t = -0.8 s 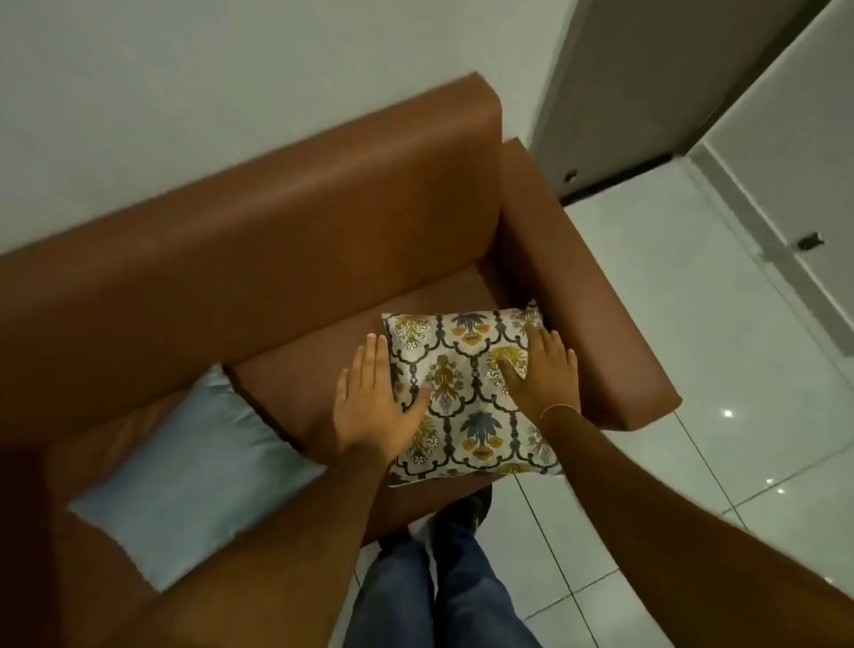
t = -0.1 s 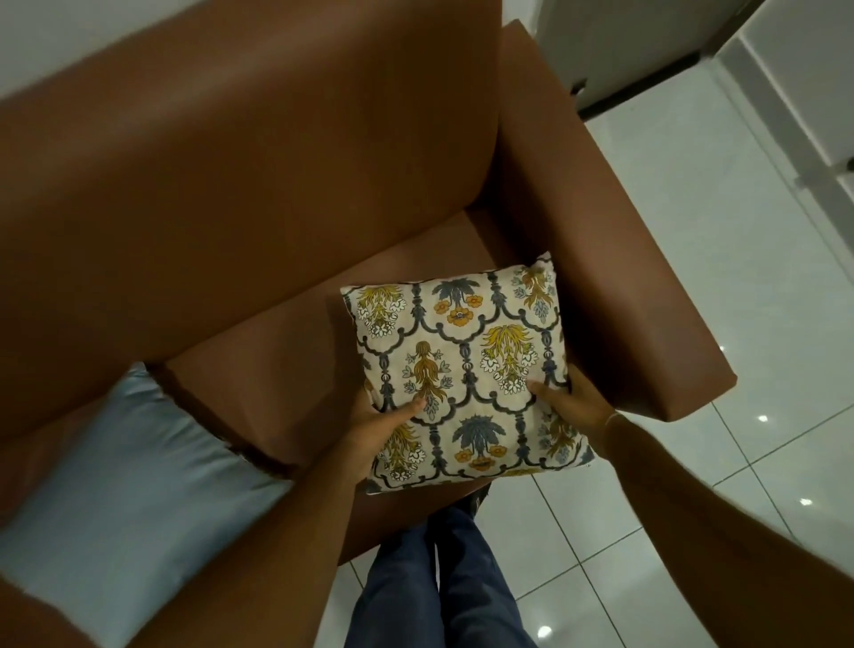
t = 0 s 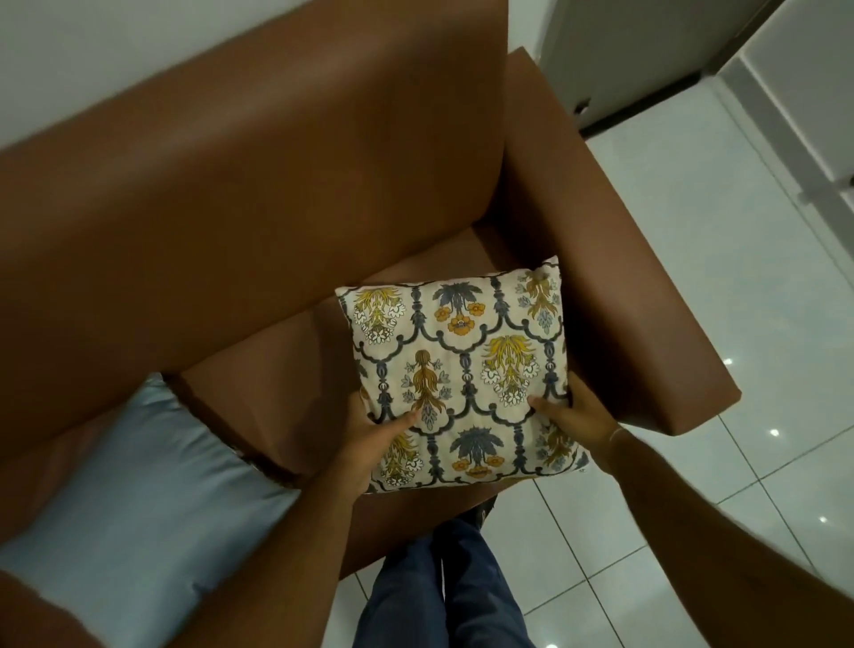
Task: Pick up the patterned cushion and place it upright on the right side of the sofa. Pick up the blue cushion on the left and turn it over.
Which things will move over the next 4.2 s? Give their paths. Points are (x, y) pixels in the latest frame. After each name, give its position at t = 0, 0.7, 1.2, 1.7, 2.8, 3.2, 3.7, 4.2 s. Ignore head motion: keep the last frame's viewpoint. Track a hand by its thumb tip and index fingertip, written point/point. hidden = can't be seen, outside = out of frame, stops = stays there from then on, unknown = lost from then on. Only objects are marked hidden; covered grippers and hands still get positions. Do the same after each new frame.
floral patterned cushion: (459, 377) (352, 276) (343, 265) (339, 264) (356, 260) stops
left hand: (421, 415)/(383, 391) (336, 351)/(283, 324) (311, 338)/(267, 310) (294, 338)/(246, 332) (4, 646)/outside outside (80, 609)/(38, 597) (77, 565)/(56, 576)
right hand: (527, 398)/(540, 373) (440, 292)/(449, 243) (426, 286)/(437, 236) (429, 277)/(477, 244) (191, 529)/(154, 450) (71, 563)/(55, 478) (173, 513)/(181, 464) (130, 518)/(197, 472)

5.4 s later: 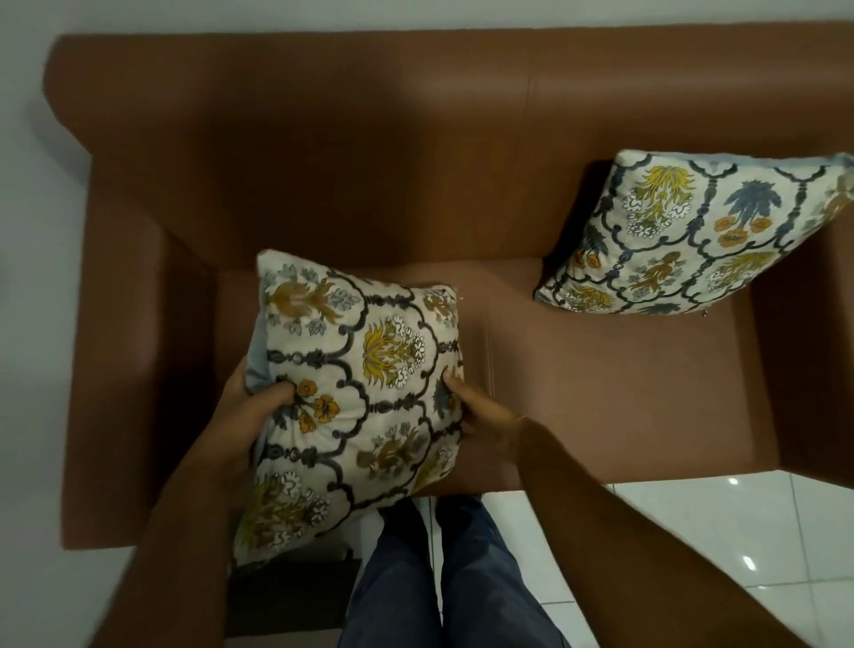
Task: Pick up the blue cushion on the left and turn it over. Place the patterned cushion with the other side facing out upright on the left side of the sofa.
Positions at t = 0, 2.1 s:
blue cushion with floral reverse side: (358, 394) (354, 242)
left hand: (301, 387)/(293, 347) (301, 263)/(281, 252)
right hand: (439, 377)/(436, 386) (430, 272)/(466, 239)

